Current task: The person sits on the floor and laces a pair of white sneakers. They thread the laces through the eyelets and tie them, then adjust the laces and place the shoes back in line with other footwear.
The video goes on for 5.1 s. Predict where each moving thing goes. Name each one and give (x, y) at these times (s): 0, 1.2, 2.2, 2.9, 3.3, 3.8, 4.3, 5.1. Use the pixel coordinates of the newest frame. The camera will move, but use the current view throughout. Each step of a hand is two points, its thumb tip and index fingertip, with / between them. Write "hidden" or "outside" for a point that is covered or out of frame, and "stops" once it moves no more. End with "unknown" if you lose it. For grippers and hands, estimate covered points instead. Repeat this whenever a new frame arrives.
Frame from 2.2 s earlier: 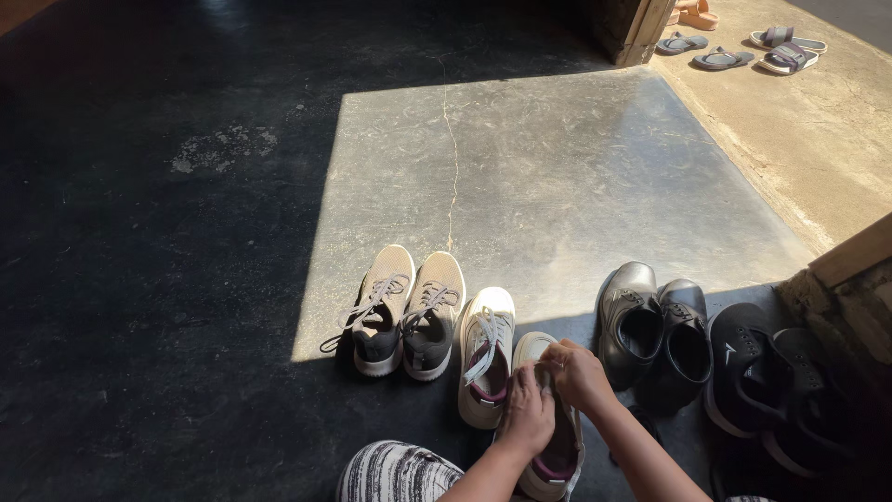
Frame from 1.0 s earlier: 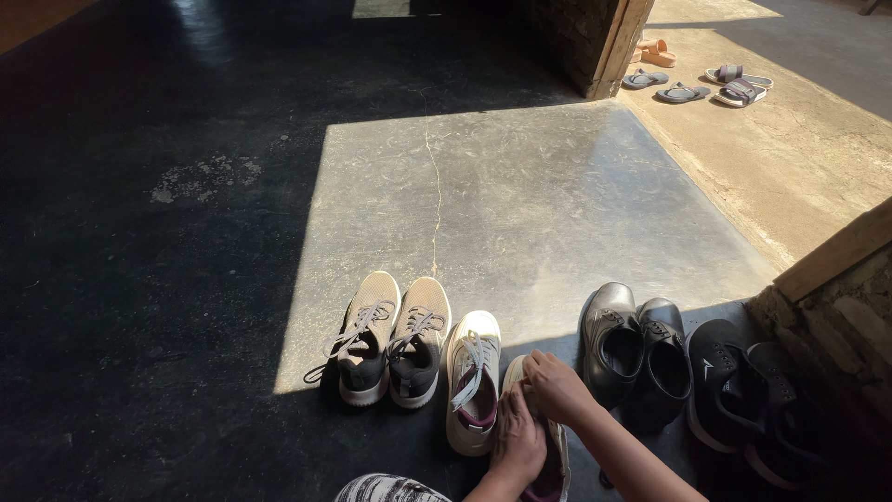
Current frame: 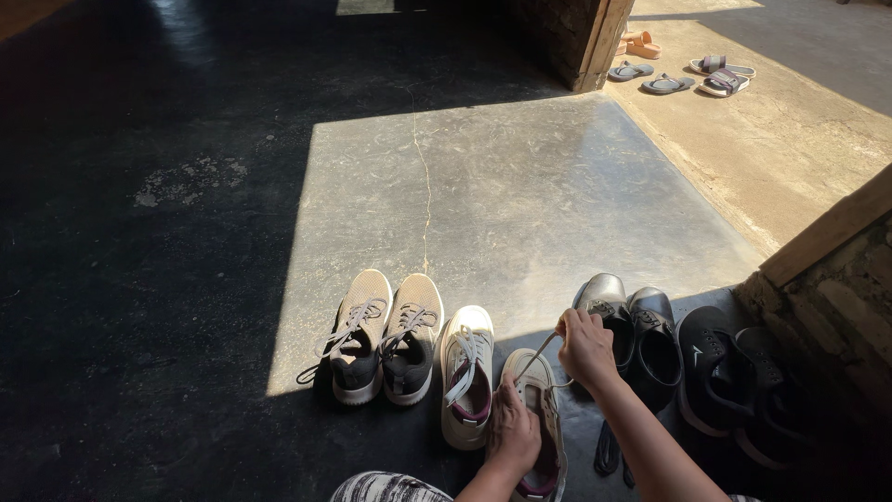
white shoelace: (541, 351) (524, 371) (555, 349) (566, 387) (559, 354) (561, 381) (563, 363) (557, 357)
left hand: (530, 410)/(505, 370) (533, 408)/(505, 368) (533, 408)/(507, 370) (555, 420)/(546, 394) stops
right hand: (567, 335)/(561, 331) (532, 373)/(513, 357) (524, 377)/(524, 368) (572, 389)/(568, 405) (554, 356)/(553, 366) (566, 374)/(564, 376) (577, 321)/(573, 328) (560, 357)/(557, 360)

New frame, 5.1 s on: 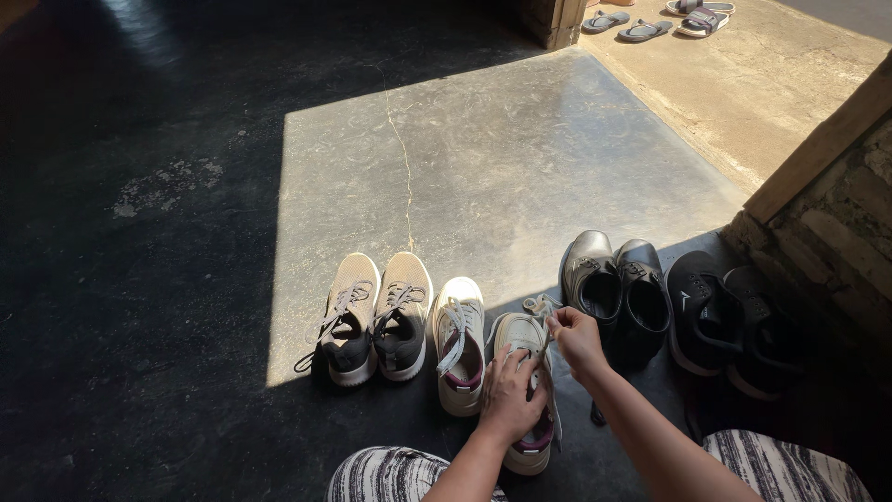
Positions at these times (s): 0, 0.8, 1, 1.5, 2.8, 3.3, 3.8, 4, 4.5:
white sneaker with purple lining: (523, 390) (522, 391) (523, 389) (525, 388) (522, 381) (529, 385) (529, 321) (533, 296) (542, 271)
white shoelace: (545, 319) (541, 314) (550, 302) (552, 318) (541, 324) (634, 328) (560, 446) (554, 437) (553, 437)
left hand: (543, 383)/(536, 358) (543, 386)/(536, 361) (544, 385)/(536, 360) (525, 381)/(513, 341) (509, 410)/(499, 406) (530, 423)/(498, 401) (518, 341)/(510, 337) (522, 309)/(515, 302) (535, 286)/(520, 278)
right hand: (547, 319)/(545, 322) (544, 332)/(544, 336) (562, 282)/(561, 285) (568, 351)/(571, 340) (535, 310)/(538, 303) (679, 304)/(656, 303) (570, 450)/(572, 446) (560, 439)/(563, 437) (564, 437)/(568, 432)

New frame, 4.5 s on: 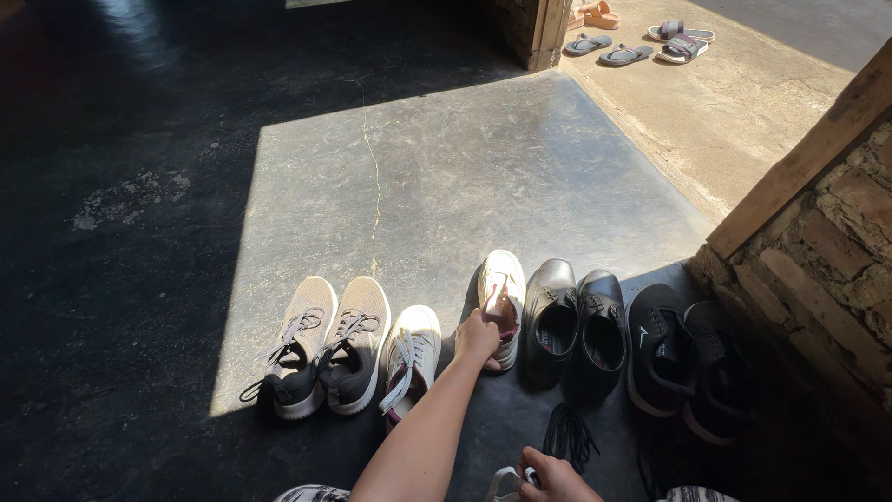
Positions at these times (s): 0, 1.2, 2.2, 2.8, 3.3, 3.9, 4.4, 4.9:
white sneaker with purple lining: (500, 305) (499, 332) stops
white sneaker with purple lining: (411, 363) (409, 392) (441, 465) (445, 473) (436, 496) (435, 459) (437, 487) (437, 490)
white shoelace: (507, 482) outside stops
white shoelace: (408, 358) (408, 358) (445, 451) outside (414, 440) (446, 435) (491, 432) (461, 458)
left hand: (490, 322)/(477, 312) (386, 383)/(393, 373) (438, 463)/(434, 434) (450, 449)/(445, 444) (398, 422)/(409, 425) outside (439, 470)/(440, 448) (441, 468)/(441, 451)
right hand: (519, 482)/(524, 476) (413, 390)/(426, 392) (463, 476)/(464, 498) outside outside (459, 475)/(458, 446) (519, 431)/(515, 435) (452, 468)/(457, 449)

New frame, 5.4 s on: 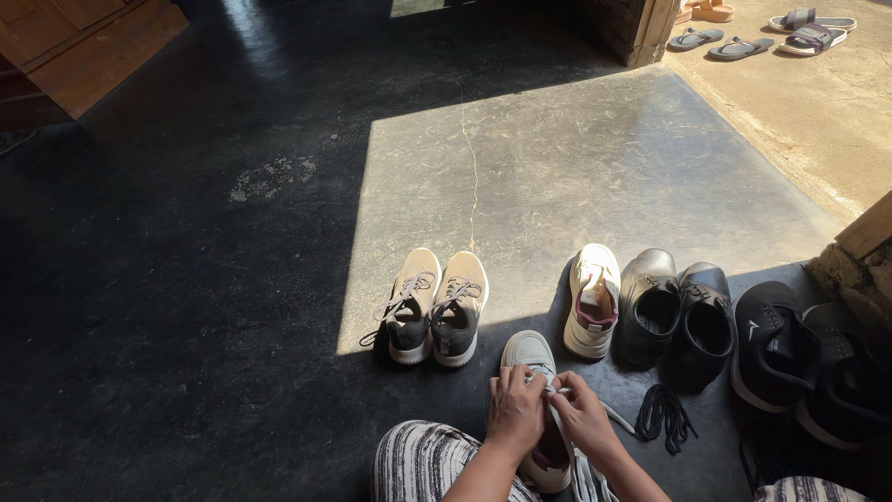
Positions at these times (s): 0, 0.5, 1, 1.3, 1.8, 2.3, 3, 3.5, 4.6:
white shoelace: (552, 390) (545, 378) (540, 400) (540, 400) (539, 386) (540, 388) (544, 384) (542, 378) (546, 359)
left hand: (541, 397)/(542, 385) (482, 371)/(485, 387) (491, 456)/(537, 468) (516, 375)/(514, 372) (541, 396)/(544, 381) (540, 388)/(540, 382) (541, 383)/(535, 382) (542, 385)/(537, 387) (542, 391)/(538, 390)
right hand: (552, 397)/(552, 393) (607, 357)/(600, 348) (642, 443)/(611, 427) (570, 387)/(573, 393) (546, 389)/(556, 387) (553, 391)/(551, 387) (546, 394)/(552, 381) (543, 375)/(547, 372) (563, 372)/(565, 368)

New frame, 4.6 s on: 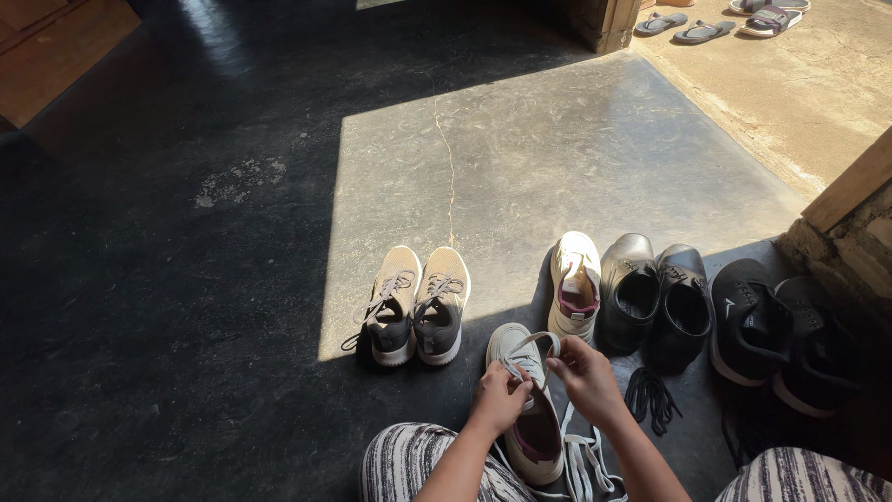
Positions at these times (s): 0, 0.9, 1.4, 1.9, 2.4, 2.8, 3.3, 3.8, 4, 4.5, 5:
white shoelace: (532, 351) (520, 385) (520, 380) (521, 385) (521, 378) (521, 377) (525, 375) (517, 381) (518, 382) (522, 375) (514, 379)
left hand: (530, 384)/(526, 382) (501, 380)/(508, 374) (513, 389)/(507, 384) (513, 405)/(510, 405) (519, 408)/(509, 401) (518, 409)/(508, 395) (522, 383)/(514, 378) (512, 392)/(516, 379) (517, 396)/(519, 377) (520, 387)/(520, 383) (511, 392)/(522, 374)
right hand: (550, 363)/(551, 359) (551, 385)/(552, 378) (527, 381)/(534, 378) (549, 401)/(549, 378) (530, 395)/(526, 380) (533, 375)/(531, 374) (529, 384)/(540, 376) (517, 389)/(525, 389) (518, 388)/(520, 392) (545, 361)/(532, 363) (513, 397)/(520, 386)

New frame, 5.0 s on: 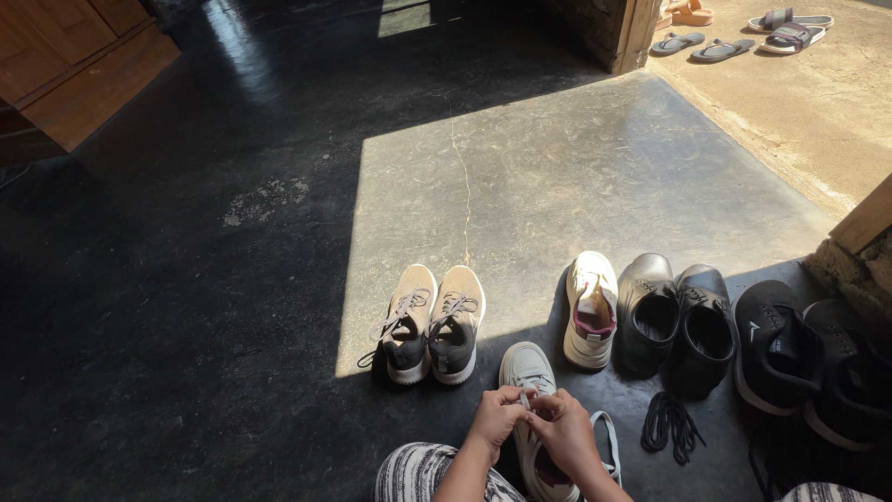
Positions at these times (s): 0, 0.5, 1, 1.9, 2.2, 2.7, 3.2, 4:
white shoelace: (530, 399) (549, 384) (532, 393) (535, 430) (534, 412) (535, 400) (540, 389) (544, 401)
left hand: (526, 412)/(537, 394) (544, 405)/(542, 402) (535, 407)/(536, 410) (527, 425)/(547, 415) (521, 406)/(526, 398) (537, 411)/(537, 412) (537, 417)/(542, 413) (535, 418)/(537, 411)
right hand: (528, 417)/(535, 407) (570, 369)/(559, 369) (534, 410)/(534, 399) (573, 496)/(572, 501) (573, 388)/(574, 388) (544, 403)/(549, 407) (557, 373)/(552, 370) (549, 399)/(549, 395)

